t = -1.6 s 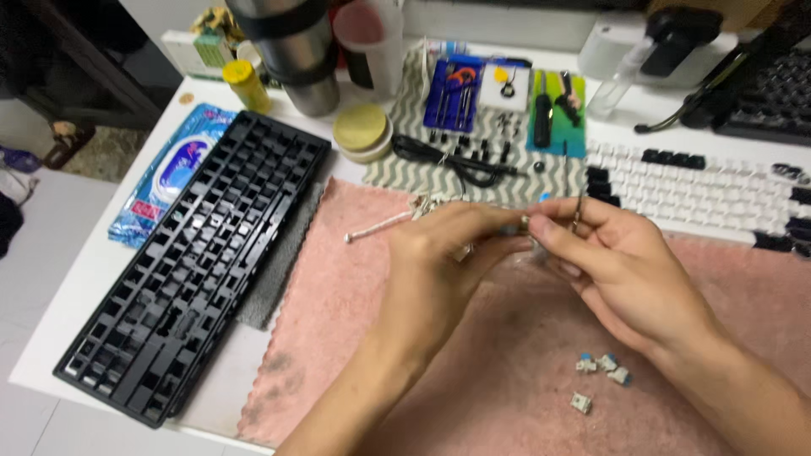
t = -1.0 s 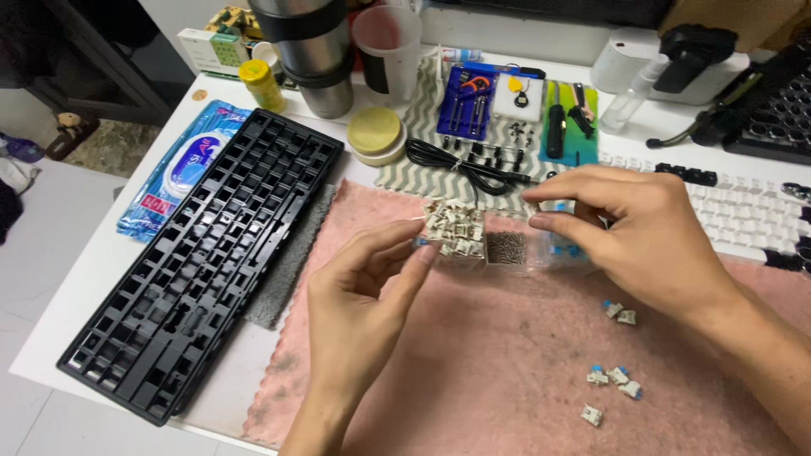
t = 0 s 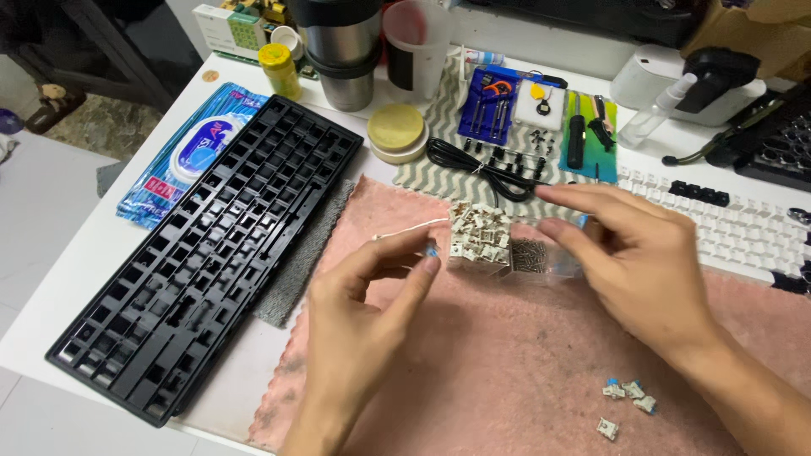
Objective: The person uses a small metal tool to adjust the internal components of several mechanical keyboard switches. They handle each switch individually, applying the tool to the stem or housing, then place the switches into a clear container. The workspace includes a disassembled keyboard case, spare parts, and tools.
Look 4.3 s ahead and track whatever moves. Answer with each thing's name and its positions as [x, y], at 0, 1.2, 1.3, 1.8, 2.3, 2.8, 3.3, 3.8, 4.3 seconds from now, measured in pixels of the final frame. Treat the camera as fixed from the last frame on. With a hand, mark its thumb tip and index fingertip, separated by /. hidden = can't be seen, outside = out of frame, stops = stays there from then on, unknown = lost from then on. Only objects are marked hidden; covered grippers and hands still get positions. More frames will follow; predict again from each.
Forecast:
metal tweezers: hidden [790, 324] [783, 309] hidden hidden hidden hidden hidden hidden
small blue switch stem piece: [589, 211] [589, 211] [589, 211] [589, 211] [589, 211] [589, 211] [589, 211] [587, 220] [621, 202]
left hand: [436, 263]/[433, 234] [619, 247]/[635, 195] [598, 286]/[631, 198] [597, 269]/[623, 201] [552, 232]/[545, 234] [498, 255]/[511, 256] [505, 255]/[515, 259] [501, 262]/[522, 258] [626, 218]/[611, 222]
right hand: [545, 229]/[543, 195] [736, 319]/[721, 289] [729, 301]/[716, 274] [594, 231]/[574, 212] [640, 224]/[613, 216] [650, 238]/[623, 218] [631, 203]/[611, 197] [592, 221]/[582, 217] [626, 210]/[608, 194]

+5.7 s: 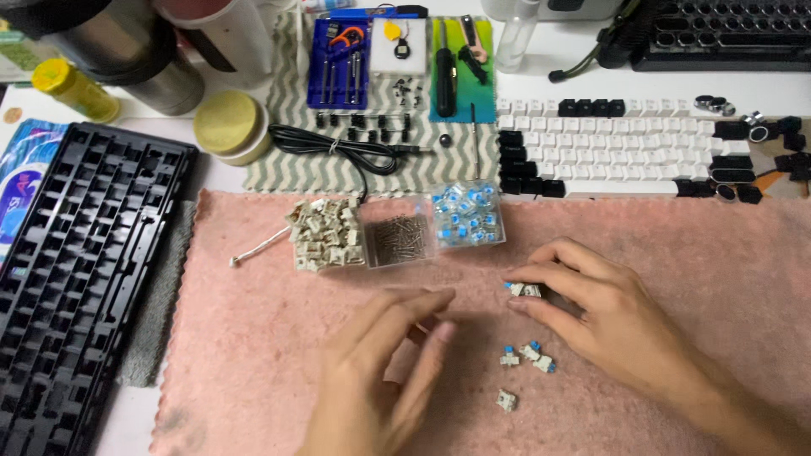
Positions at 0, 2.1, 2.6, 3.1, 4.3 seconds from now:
metal tweezers: hidden [429, 179] [528, 167] [528, 188] hidden
small blue switch stem piece: hidden [403, 187] [477, 181] hidden hidden
blue and white keyboard switch: [531, 291] hidden hidden [494, 332] [493, 323]
right hand: [516, 306]/[508, 282] [410, 184]/[427, 179] [489, 169]/[479, 177] [509, 192]/[467, 174] [536, 332]/[521, 308]

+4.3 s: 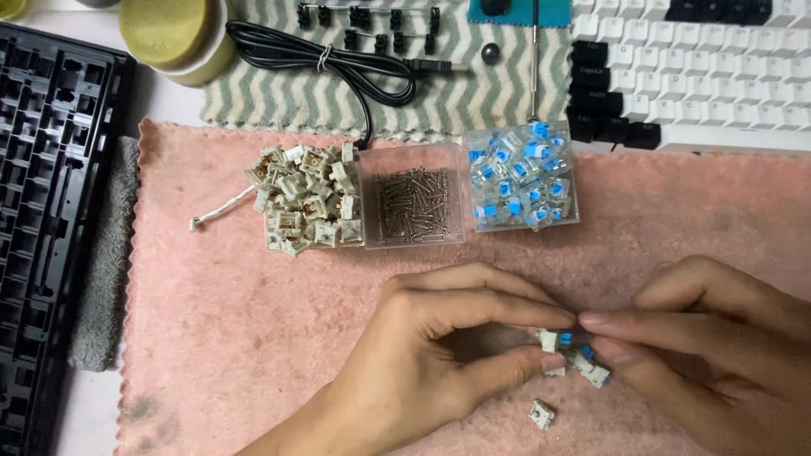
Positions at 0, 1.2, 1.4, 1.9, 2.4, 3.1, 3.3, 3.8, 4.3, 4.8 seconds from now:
metal tweezers: hidden [552, 352] [551, 351] [548, 344] [568, 323] [579, 331] [579, 331] [562, 343] [559, 348] [553, 347]
blue and white keyboard switch: [550, 339] [524, 352] [516, 349] [511, 348] [536, 334] [540, 330] [544, 336] [544, 354] [536, 361] [530, 367]
left hand: [559, 366]/[570, 321] [563, 396]/[540, 357] [558, 383]/[537, 351] [548, 368]/[530, 354] [561, 369]/[560, 321] [551, 362]/[552, 268] [555, 365]/[559, 269] [557, 375]/[545, 226] [549, 373]/[537, 245] [549, 379]/[540, 255]
right hand: [602, 345]/[588, 314] [592, 359]/[568, 344] [585, 370]/[554, 342] [574, 353]/[548, 332] [592, 327]/[574, 311] [600, 344]/[605, 322] [591, 348]/[592, 319] [601, 333]/[575, 342] [588, 334]/[571, 343] [600, 316]/[576, 342]

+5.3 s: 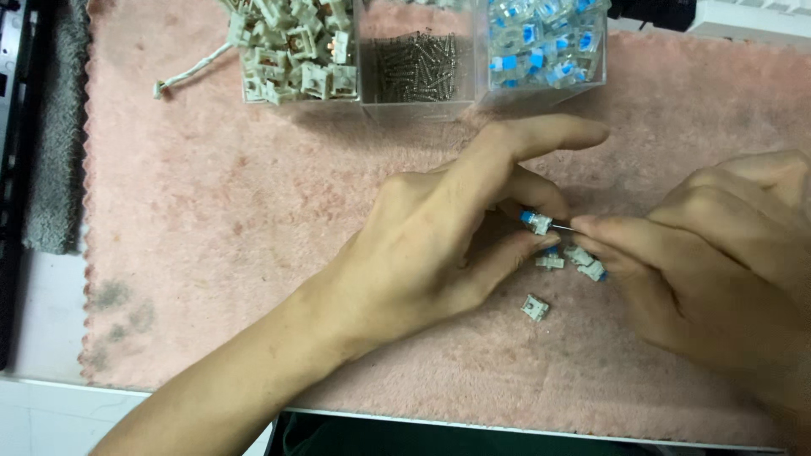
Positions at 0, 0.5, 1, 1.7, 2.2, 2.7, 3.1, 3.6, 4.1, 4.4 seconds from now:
metal tweezers: [564, 228] [581, 222] [601, 190] [629, 144] hidden hidden hidden [655, 140] [755, 28] outside
blue and white keyboard switch: [537, 223] [555, 224] [564, 213] [535, 173] outside outside hidden hidden hidden hidden
clear switch top with blue stem: hidden hidden hidden [510, 178] [283, 25] outside outside [536, 159] [609, 34] outside
left hand: [543, 234]/[580, 132] [569, 251]/[582, 138] [572, 250]/[584, 168] [550, 216]/[568, 104] outside outside outside [509, 179]/[556, 86] [531, 202]/[514, 180] [502, 225]/[487, 193]
right hand: [587, 229]/[582, 227] [583, 225]/[587, 225] [650, 197]/[603, 179] [571, 178]/[535, 145] [463, 6]/outside [292, 11]/outside outside [549, 181]/[519, 121] [602, 66]/[604, 20] outside

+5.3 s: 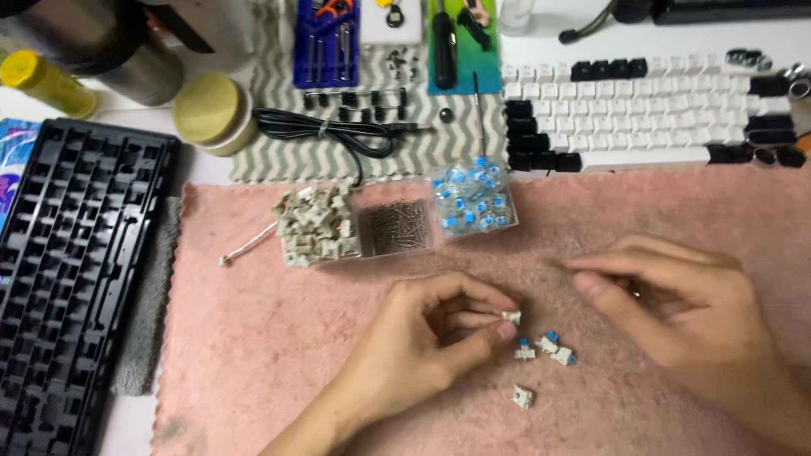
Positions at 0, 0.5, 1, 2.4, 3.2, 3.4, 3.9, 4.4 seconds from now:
metal tweezers: [552, 276] [559, 319] [539, 327] [536, 328] [556, 299] [545, 315] [540, 325] [526, 333]
blue and white keyboard switch: [511, 317] [515, 306] [511, 318] [501, 308] [499, 304] [508, 306] [510, 312] [502, 326]
left hand: [511, 339]/[511, 317] [514, 335]/[512, 318] [511, 343]/[516, 302] [509, 324]/[503, 273] [510, 331]/[507, 288] [516, 335]/[518, 287] [520, 336]/[520, 307] [511, 336]/[521, 321]
right hand: [581, 282]/[565, 269] [565, 320]/[553, 315] [559, 331]/[548, 321] [554, 333]/[536, 326] [577, 303]/[560, 293] [568, 319]/[559, 307] [560, 331]/[545, 319] [547, 344]/[535, 333]

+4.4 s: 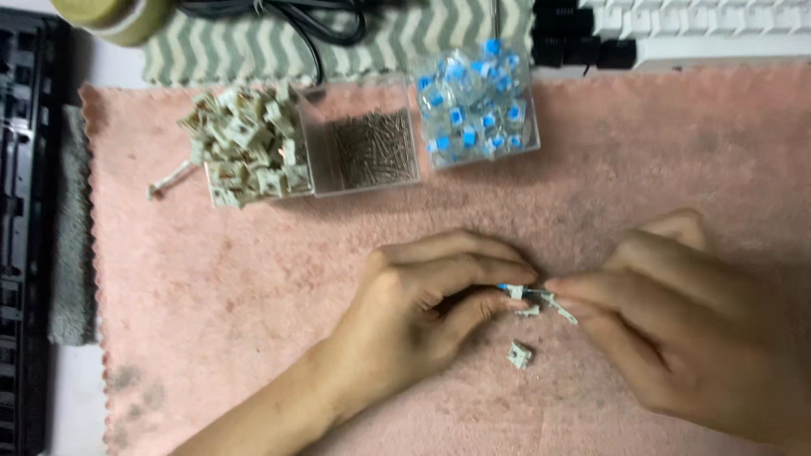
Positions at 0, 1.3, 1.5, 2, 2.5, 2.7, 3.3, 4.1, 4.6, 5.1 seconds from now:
metal tweezers: [540, 290] [546, 281] [553, 277] [554, 281] [568, 251] [558, 257] [555, 267] [524, 271] [529, 272] [534, 272]
blue and white keyboard switch: [513, 291] [503, 295] [501, 296] [515, 298] [513, 267] [512, 268] [501, 254] [496, 260] stops
left hand: [523, 302]/[538, 282] [514, 314]/[527, 294] [517, 311]/[523, 294] [524, 322]/[534, 293] [529, 294]/[530, 259] [526, 293]/[521, 256] [508, 267]/[510, 245] [506, 270]/[504, 253] [503, 276]/[501, 255] [497, 269]/[505, 253]
right hand: [565, 304]/[552, 291] [581, 300]/[618, 322] [592, 288]/[568, 286] [578, 277]/[557, 283] [593, 258]/[575, 246] [579, 269]/[557, 256] [532, 275]/[537, 256] [546, 281]/[539, 267] [545, 287]/[537, 267] [543, 281]/[541, 276]

